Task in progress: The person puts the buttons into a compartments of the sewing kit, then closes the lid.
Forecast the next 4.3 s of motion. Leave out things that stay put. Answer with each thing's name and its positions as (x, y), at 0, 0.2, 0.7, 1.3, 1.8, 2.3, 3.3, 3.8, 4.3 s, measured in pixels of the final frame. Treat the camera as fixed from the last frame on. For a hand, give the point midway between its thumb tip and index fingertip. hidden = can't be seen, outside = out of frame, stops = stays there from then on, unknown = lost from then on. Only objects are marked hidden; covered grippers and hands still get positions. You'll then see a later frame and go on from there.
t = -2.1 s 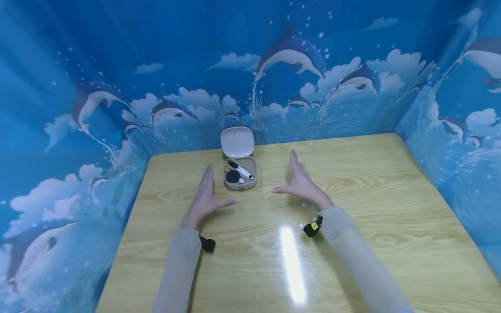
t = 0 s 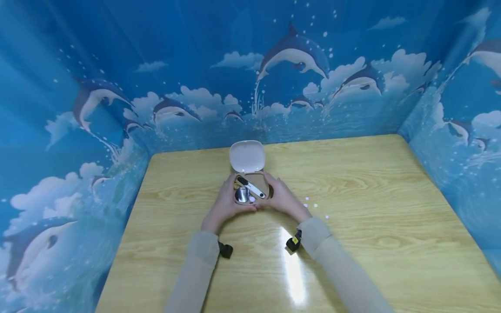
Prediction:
sewing kit case with white lid: (251, 187) (255, 192) (262, 201) (271, 212) stops
left hand: (248, 189) (251, 195) (259, 204) (264, 214) stops
right hand: (258, 187) (262, 192) (269, 202) (279, 214) (305, 192) (324, 185) (320, 184) (314, 188) (310, 192)

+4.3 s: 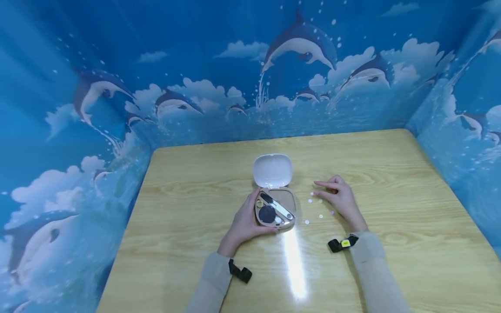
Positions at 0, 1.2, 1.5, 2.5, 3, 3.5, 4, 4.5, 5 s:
small white button: (312, 194) (311, 193) (311, 193) (307, 193) (308, 192) (308, 186) (298, 184) (279, 190) (276, 192)
right hand: (315, 187) (312, 193) (312, 194) (308, 193) (310, 194) (309, 188) (299, 185) (280, 192) (276, 194)

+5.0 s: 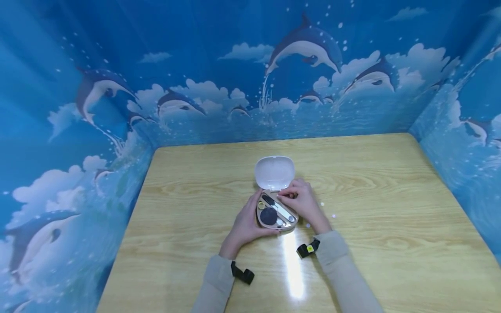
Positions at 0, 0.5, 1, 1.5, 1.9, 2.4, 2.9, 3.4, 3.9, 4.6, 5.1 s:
right hand: (278, 197) (278, 196) (292, 186) (315, 185) (320, 193) (316, 199) (312, 205) (313, 205) (313, 205) (314, 203) (303, 204)

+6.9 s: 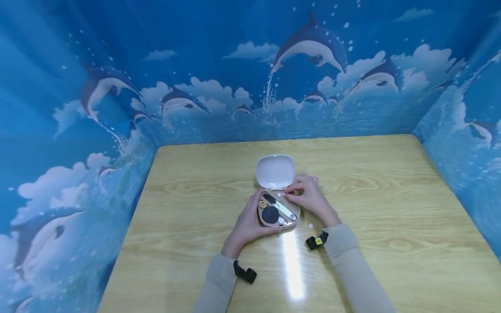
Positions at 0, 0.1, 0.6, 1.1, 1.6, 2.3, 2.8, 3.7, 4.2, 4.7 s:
small cream button: hidden hidden (325, 204) (325, 204) (325, 204) (325, 204) (325, 204) (322, 194) (306, 190) (292, 194)
right hand: (283, 195) (283, 195) (305, 189) (326, 195) (327, 203) (326, 205) (326, 204) (324, 195) (307, 191) (292, 195)

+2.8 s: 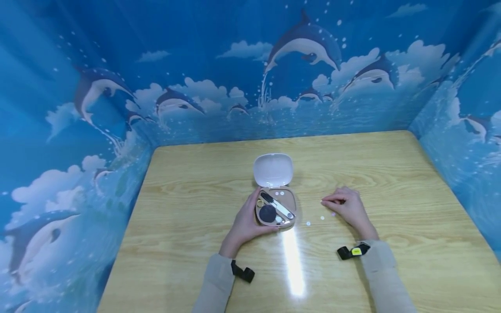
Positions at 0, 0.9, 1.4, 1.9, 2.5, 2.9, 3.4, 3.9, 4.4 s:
small cream button: (322, 202) (319, 192) (302, 189) (289, 193) stops
right hand: (323, 202) (320, 193) (304, 190) (289, 194) (299, 189) (313, 188) (333, 198) (333, 212) (332, 214)

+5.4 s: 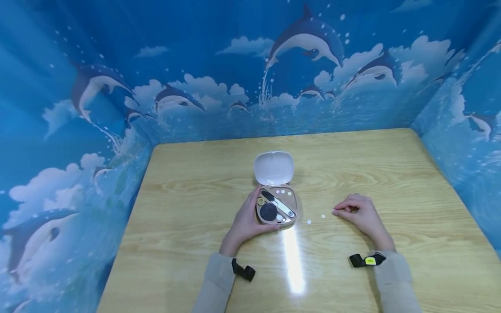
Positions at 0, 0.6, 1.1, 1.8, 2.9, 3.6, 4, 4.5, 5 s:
small pink button: (333, 211) (333, 211) (333, 210) (333, 210) (333, 209) (333, 208) (332, 208) (329, 201) (316, 194)
right hand: (335, 211) (335, 211) (334, 211) (335, 210) (335, 209) (335, 209) (335, 208) (332, 202) (318, 194)

